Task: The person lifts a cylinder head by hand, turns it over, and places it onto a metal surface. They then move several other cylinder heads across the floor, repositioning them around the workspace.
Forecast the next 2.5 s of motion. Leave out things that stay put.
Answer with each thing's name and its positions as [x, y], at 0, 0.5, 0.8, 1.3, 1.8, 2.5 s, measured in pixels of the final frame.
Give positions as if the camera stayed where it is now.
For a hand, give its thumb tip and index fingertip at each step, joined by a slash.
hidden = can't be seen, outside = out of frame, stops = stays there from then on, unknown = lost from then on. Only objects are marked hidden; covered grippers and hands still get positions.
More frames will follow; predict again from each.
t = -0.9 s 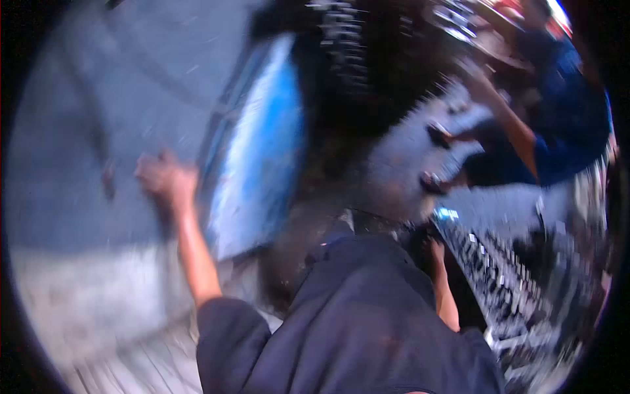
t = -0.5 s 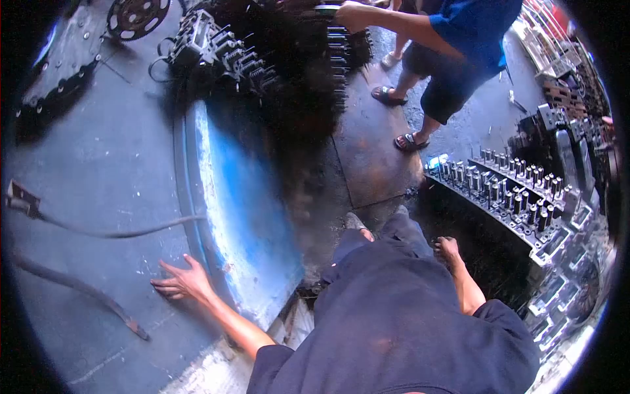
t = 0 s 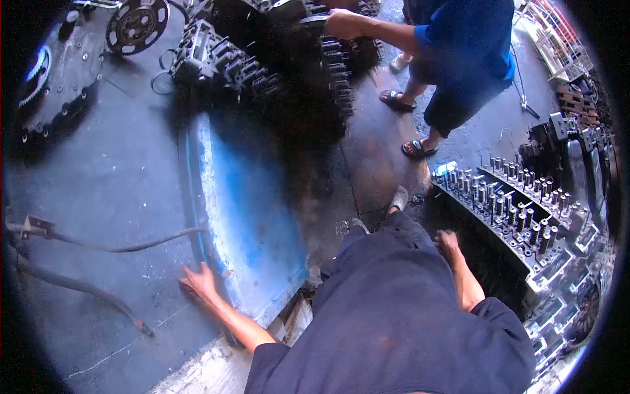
left hand: [202, 264]/[185, 266] [324, 222]/[316, 219] [351, 253]/[348, 250] [318, 171]/[315, 174] [316, 177]/[312, 178] [323, 168]/[321, 172]
right hand: [439, 231]/[438, 234] [461, 190]/[459, 192] [435, 167]/[434, 166] [433, 157]/[434, 157] [442, 171]/[440, 174] [438, 159]/[438, 162]

